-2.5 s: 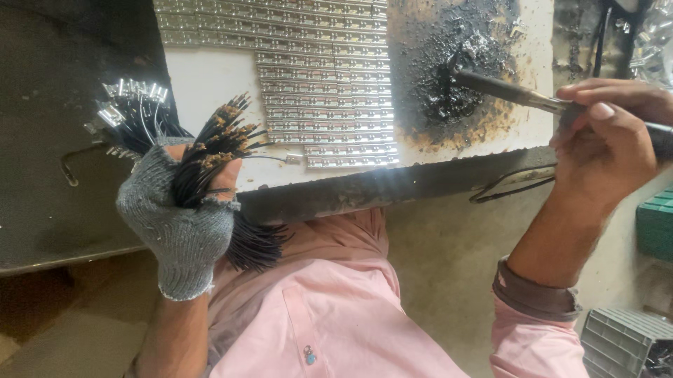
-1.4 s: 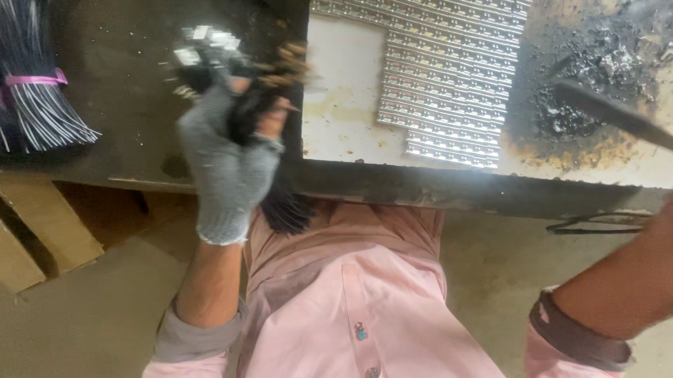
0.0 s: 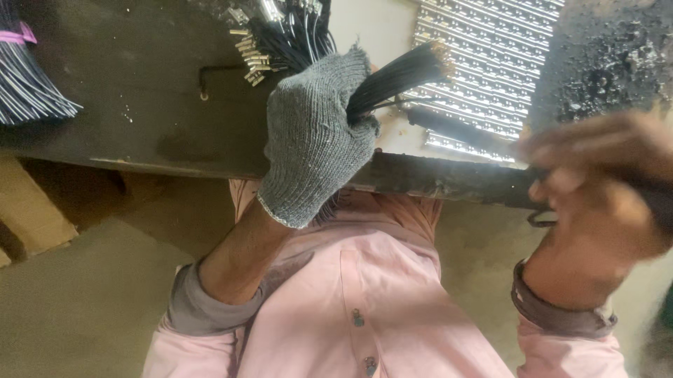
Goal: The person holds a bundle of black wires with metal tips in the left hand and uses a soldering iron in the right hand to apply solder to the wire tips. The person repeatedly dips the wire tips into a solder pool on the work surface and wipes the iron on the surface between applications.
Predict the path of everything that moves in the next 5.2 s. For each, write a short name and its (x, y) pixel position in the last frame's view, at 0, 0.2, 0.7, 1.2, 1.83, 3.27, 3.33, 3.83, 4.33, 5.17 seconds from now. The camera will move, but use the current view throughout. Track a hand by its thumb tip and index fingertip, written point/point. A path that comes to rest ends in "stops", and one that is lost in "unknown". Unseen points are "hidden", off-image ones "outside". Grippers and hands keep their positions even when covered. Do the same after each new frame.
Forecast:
bundle of black wires with metal tips: (363, 97) (365, 97) (325, 102) (308, 100) (361, 102) (372, 99) (363, 102) (259, 75) (336, 78) (346, 80)
soldering iron: (526, 153) (614, 124) outside (662, 138) (568, 165) outside outside outside (573, 148) (535, 133)
left hand: (370, 105)/(370, 84) (365, 106)/(365, 90) (343, 81)/(341, 85) (338, 81)/(328, 88) (387, 97)/(382, 92) (369, 104)/(368, 99) (366, 97)/(370, 95) (295, 52)/(292, 52) (375, 63)/(362, 65) (365, 78)/(363, 63)
right hand: (593, 173)/(571, 171) outside/(656, 165) outside outside (649, 179)/(643, 173) unknown

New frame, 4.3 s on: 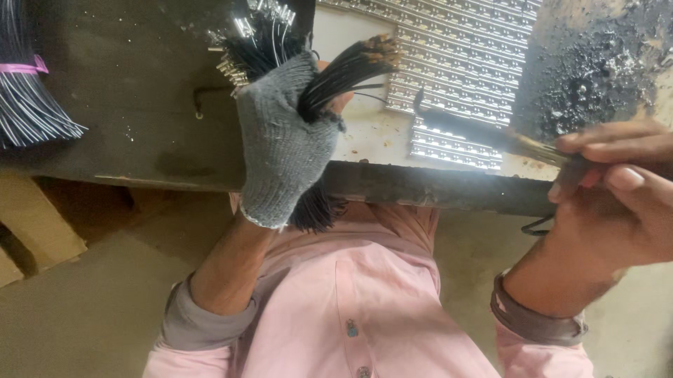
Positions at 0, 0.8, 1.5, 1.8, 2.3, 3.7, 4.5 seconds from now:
bundle of black wires with metal tips: (318, 97) (325, 98) (221, 99) (280, 106) (332, 102) (309, 104) (323, 80)
soldering iron: (552, 156) (509, 143) outside outside (580, 168) outside (585, 147)
left hand: (353, 81)/(341, 84) (344, 96)/(341, 82) (257, 84)/(264, 87) (313, 85)/(311, 87) (368, 93)/(357, 96) (337, 97)/(327, 90) (359, 68)/(348, 71)
right hand: (631, 175)/(614, 179) (555, 158)/(543, 150) outside outside (648, 195)/(631, 191) outside (635, 168)/(629, 172)

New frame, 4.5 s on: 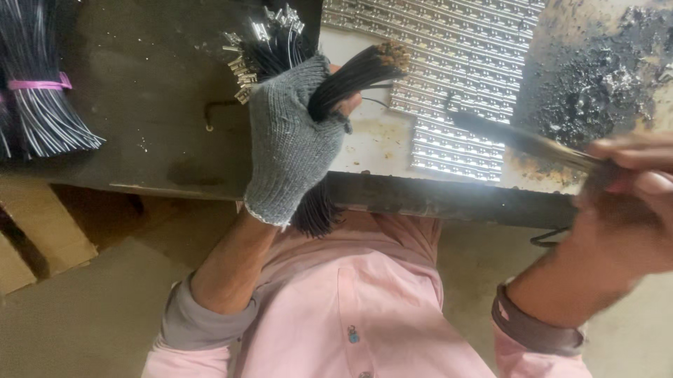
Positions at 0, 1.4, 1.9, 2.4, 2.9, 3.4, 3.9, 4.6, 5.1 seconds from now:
bundle of black wires with metal tips: (326, 97) (344, 95) (277, 106) (293, 110) (349, 96) (360, 96) (359, 96) (322, 114) (300, 118)
soldering iron: (578, 161) (533, 130) outside outside (582, 161) (543, 142) (519, 222) (621, 162) (655, 171)
left hand: (360, 86)/(350, 89) (358, 96)/(349, 91) (313, 83)/(306, 85) (325, 98)/(321, 90) (377, 94)/(370, 91) (371, 104)/(362, 86) (368, 109)/(361, 90) (364, 123)/(351, 110) (340, 111)/(331, 106)
right hand: (627, 182)/(621, 185) (588, 142)/(590, 147) outside outside (641, 169)/(629, 174) (600, 137)/(590, 149) (531, 202)/(512, 206) outside unknown

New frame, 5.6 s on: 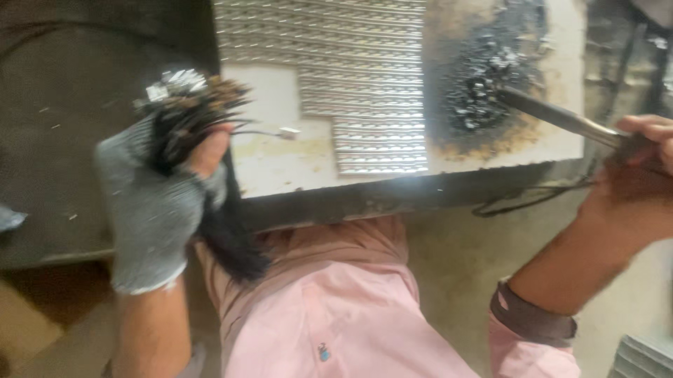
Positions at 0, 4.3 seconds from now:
bundle of black wires with metal tips: (177, 142) (197, 130)
soldering iron: (599, 133) (518, 123)
right hand: outside/(639, 154) (589, 138)/(563, 133)

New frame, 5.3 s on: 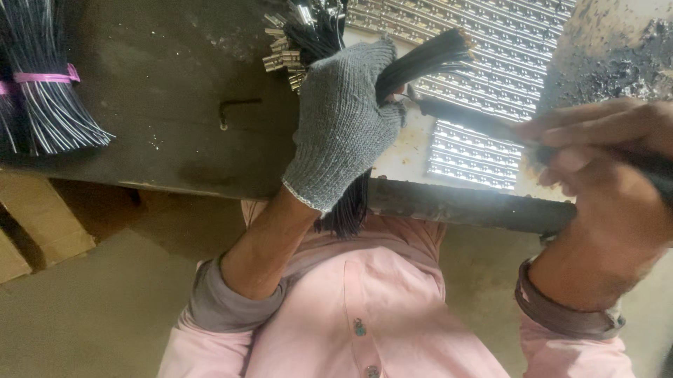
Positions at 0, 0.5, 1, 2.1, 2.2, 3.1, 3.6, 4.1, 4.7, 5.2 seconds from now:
bundle of black wires with metal tips: (387, 82) (390, 79) (248, 81) (357, 93) (357, 93) (383, 88) (384, 86) (231, 83) (349, 71) (376, 73)
soldering iron: (531, 139) (642, 137) outside (593, 162) (591, 158) (564, 143) (661, 136) outside (588, 149) (554, 115)
left hand: (404, 90)/(393, 81) (397, 88)/(392, 83) (313, 77)/(311, 77) (394, 85)/(379, 91) (393, 84)/(385, 86) (391, 103)/(385, 92) (387, 100)/(381, 92) (280, 80)/(279, 79) (390, 68)/(381, 63) (392, 74)/(379, 72)
right hand: (580, 149)/(565, 146) outside/(669, 166) outside (671, 181)/(661, 182) (666, 175)/(661, 177) (617, 139)/(612, 147) outside outside (657, 176)/(638, 178) (628, 127)/(612, 132)

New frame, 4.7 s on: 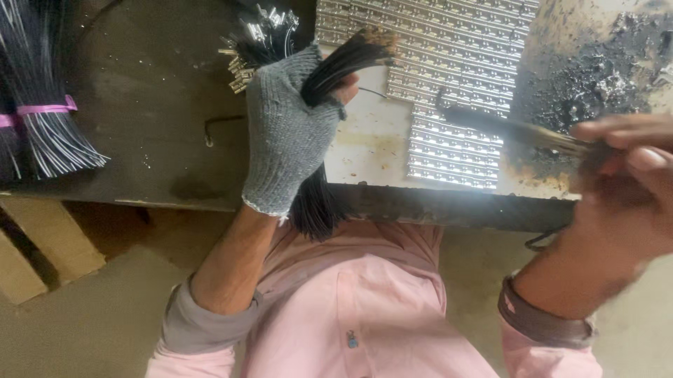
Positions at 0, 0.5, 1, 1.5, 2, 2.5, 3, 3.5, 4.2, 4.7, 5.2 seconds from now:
bundle of black wires with metal tips: (320, 84) (349, 84) (344, 84) (199, 90) (290, 82) (343, 81) (350, 81) (354, 78) (213, 78) (295, 69) (318, 66)
soldering iron: (568, 144) (523, 112) (604, 110) outside (645, 140) (560, 128) (525, 123) (602, 117) outside (580, 137) (549, 110)
left hand: (358, 79)/(350, 75) (364, 84)/(351, 83) (357, 88)/(345, 87) (252, 73)/(251, 68) (326, 83)/(329, 81) (366, 77)/(363, 79) (362, 85)/(361, 77) (361, 88)/(359, 81) (254, 72)/(249, 76) (331, 67)/(335, 68) (349, 68)/(346, 52)
right hand: (638, 167)/(620, 170) (594, 119)/(579, 125) (652, 141)/(638, 141) outside outside (647, 137)/(621, 148) (592, 125)/(575, 136) outside/(653, 142) outside (672, 163)/(635, 160) (625, 114)/(600, 124)

